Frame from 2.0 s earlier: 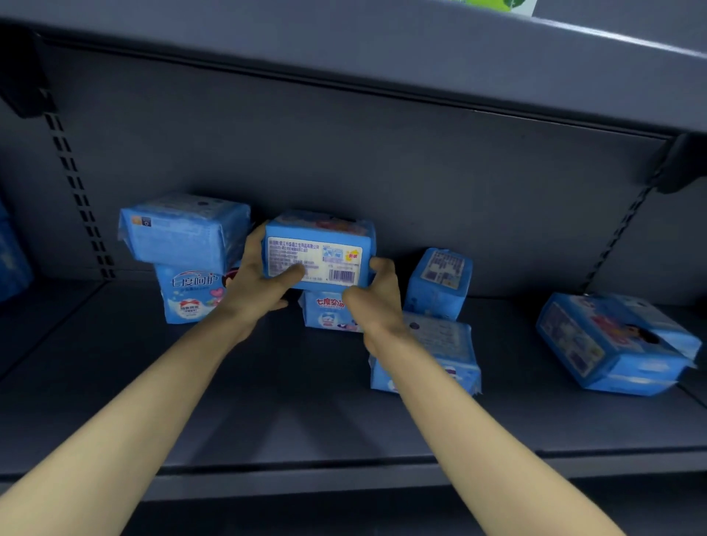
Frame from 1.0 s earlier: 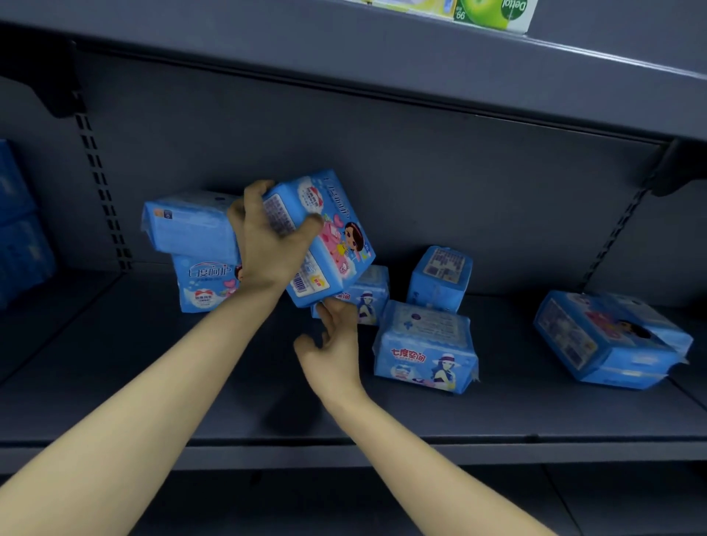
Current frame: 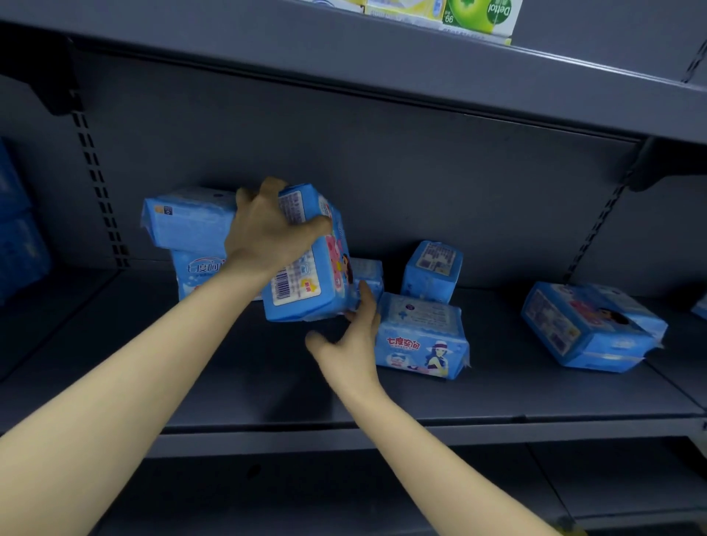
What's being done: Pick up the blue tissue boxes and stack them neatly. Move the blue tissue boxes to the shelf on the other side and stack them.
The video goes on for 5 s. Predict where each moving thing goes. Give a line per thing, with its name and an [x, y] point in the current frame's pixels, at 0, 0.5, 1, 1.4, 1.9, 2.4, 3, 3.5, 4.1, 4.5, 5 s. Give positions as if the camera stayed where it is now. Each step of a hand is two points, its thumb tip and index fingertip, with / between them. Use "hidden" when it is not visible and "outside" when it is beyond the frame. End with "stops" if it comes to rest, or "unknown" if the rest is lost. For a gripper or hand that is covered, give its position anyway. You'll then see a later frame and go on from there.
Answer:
blue tissue pack with cartoon girl: [307, 254] [324, 255] [324, 267] [300, 289] [279, 325] [271, 334] [226, 335] outside hidden hidden hidden
left hand: [325, 215]/[291, 186] [295, 183]/[297, 217] [303, 262]/[269, 193] [269, 293]/[262, 231] [262, 344]/[238, 268] [259, 355]/[227, 291] [204, 364]/[182, 313] outside unknown
right hand: [306, 333]/[354, 276] [308, 304]/[362, 250] [345, 291]/[347, 255] [313, 291]/[336, 250] [295, 320]/[319, 262] [294, 331]/[302, 277] [241, 331]/[254, 278] outside unknown

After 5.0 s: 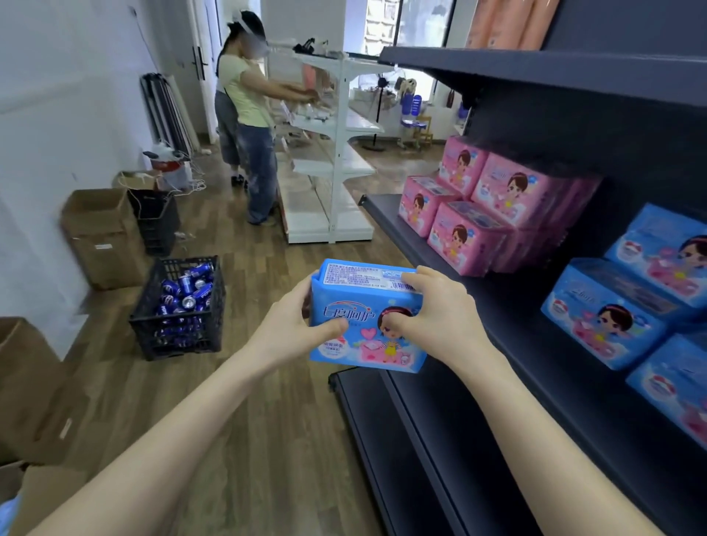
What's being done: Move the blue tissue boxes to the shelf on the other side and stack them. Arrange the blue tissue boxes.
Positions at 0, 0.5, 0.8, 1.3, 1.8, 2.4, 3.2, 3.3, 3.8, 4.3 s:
blue tissue pack with cartoon girl: [369, 316] [459, 274] [527, 267] [586, 260] [625, 238] [636, 242] [641, 248] [643, 244] [671, 263] hidden
left hand: [348, 320]/[339, 277] [446, 272]/[436, 240] [511, 260]/[507, 233] [559, 253]/[568, 234] [599, 234]/[621, 207] [620, 234]/[641, 215] [613, 260]/[618, 200] [623, 242]/[625, 187] outside unknown
right hand: [383, 312]/[398, 303] [475, 271]/[485, 258] [540, 264]/[555, 252] [610, 267]/[656, 237] [657, 255]/outside [664, 256]/[705, 239] [670, 257]/outside [683, 263]/outside outside unknown

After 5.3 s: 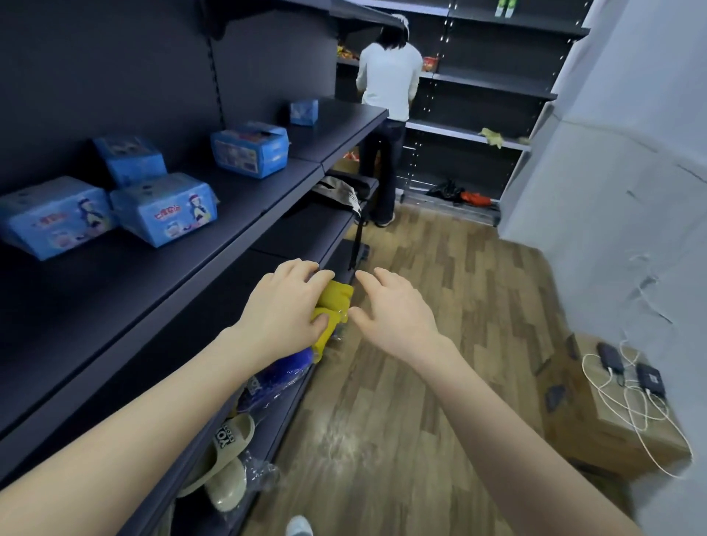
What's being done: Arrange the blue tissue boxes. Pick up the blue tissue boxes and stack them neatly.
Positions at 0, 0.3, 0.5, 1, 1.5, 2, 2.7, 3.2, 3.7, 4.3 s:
light blue tissue pack with plain side: outside outside outside outside outside outside outside outside outside [17, 157]
left hand: [325, 313]/[327, 268] [312, 249]/[315, 215] [298, 223]/[298, 194] [241, 198]/[236, 169] [159, 193]/[138, 160] [150, 193]/[118, 162] outside outside outside [17, 161]/outside
right hand: [351, 303]/[357, 265] [332, 247]/[338, 221] [317, 223]/[322, 200] [255, 202]/[256, 176] [171, 191]/[156, 162] [152, 186]/[128, 162] outside outside outside [40, 175]/[18, 127]

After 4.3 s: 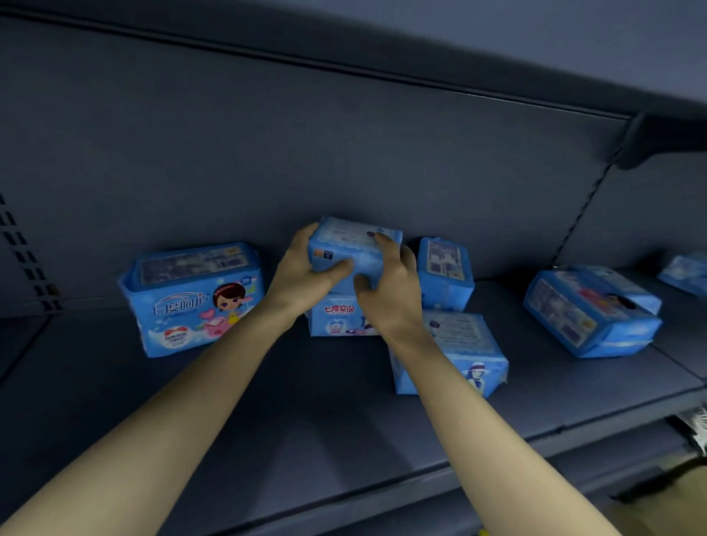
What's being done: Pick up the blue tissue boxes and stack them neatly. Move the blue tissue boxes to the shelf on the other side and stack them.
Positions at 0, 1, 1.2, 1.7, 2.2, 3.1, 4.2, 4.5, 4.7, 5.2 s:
blue tissue pack with cartoon girl: [196, 298] [196, 298] [196, 297] [199, 297] [200, 308] [191, 345] [174, 481] outside outside hidden
left hand: [349, 258]/[327, 219] [181, 294]/[150, 238] [174, 312]/[133, 253] [185, 338]/[166, 279] [180, 353]/[152, 290] [152, 406]/[157, 316] outside/[100, 479] outside unknown
right hand: [357, 273]/[372, 226] [223, 298]/[226, 244] [221, 315]/[223, 256] [229, 308]/[229, 263] [260, 326]/[262, 265] [221, 353]/[215, 287] [210, 468]/[172, 391] outside outside unknown

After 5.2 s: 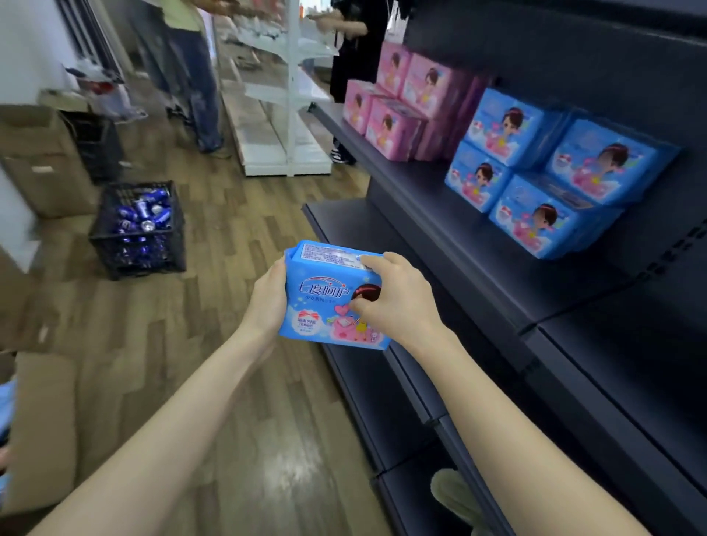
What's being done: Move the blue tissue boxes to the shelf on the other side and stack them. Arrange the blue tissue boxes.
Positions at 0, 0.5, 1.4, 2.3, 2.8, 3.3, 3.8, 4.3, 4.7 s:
blue tissue pack with cartoon girl: [337, 295] [237, 258] [353, 155] [557, 155] [575, 155] [568, 150] [567, 152] [565, 152] [562, 145]
left hand: [285, 256]/[312, 269] [182, 223]/[211, 232] [321, 122]/[339, 130] [535, 164]/[553, 133] [547, 156]/[572, 116] [535, 164]/[564, 134] [525, 208]/[560, 163] [523, 211]/[560, 163] [550, 196]/[582, 184]
right hand: [351, 296]/[358, 257] [244, 255]/[253, 229] [364, 156]/[373, 141] [582, 162]/[609, 129] [591, 169]/[618, 140] [584, 168]/[620, 140] [583, 167]/[617, 139] [582, 165]/[617, 136] [594, 187]/[654, 160]

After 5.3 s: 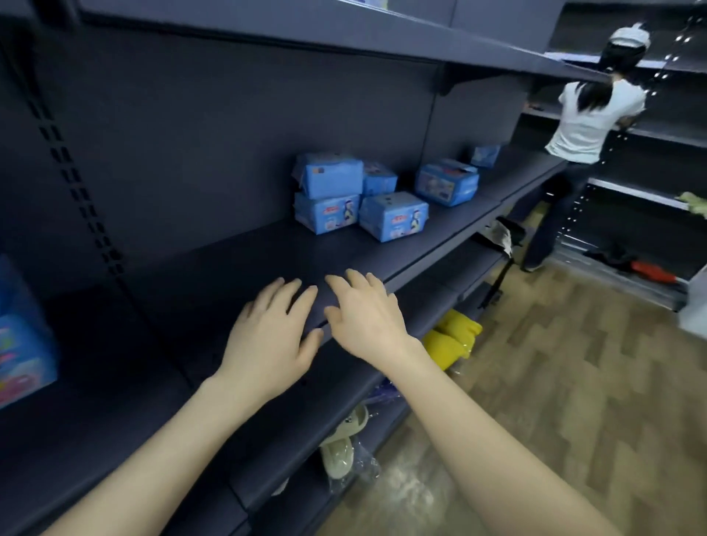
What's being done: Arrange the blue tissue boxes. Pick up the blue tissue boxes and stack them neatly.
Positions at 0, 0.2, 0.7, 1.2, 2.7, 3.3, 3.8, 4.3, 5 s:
light blue tissue pack with lady in hat: [393, 216] [393, 216] [393, 216] [393, 216] [401, 215] [400, 215] [356, 221] [314, 213] [326, 203]
left hand: [309, 341]/[302, 303] [373, 333]/[362, 303] [490, 316]/[467, 295] [484, 280]/[469, 262] [413, 205]/[393, 186] [401, 232]/[387, 198] [361, 235]/[337, 203] [304, 228]/[277, 205] [387, 180]/[378, 156]
right hand: [330, 303]/[331, 269] [390, 306]/[390, 275] [497, 307]/[497, 280] [493, 272]/[492, 250] [415, 222]/[393, 191] [414, 224]/[388, 196] [355, 240]/[341, 208] [305, 238]/[314, 209] [385, 206]/[384, 183]

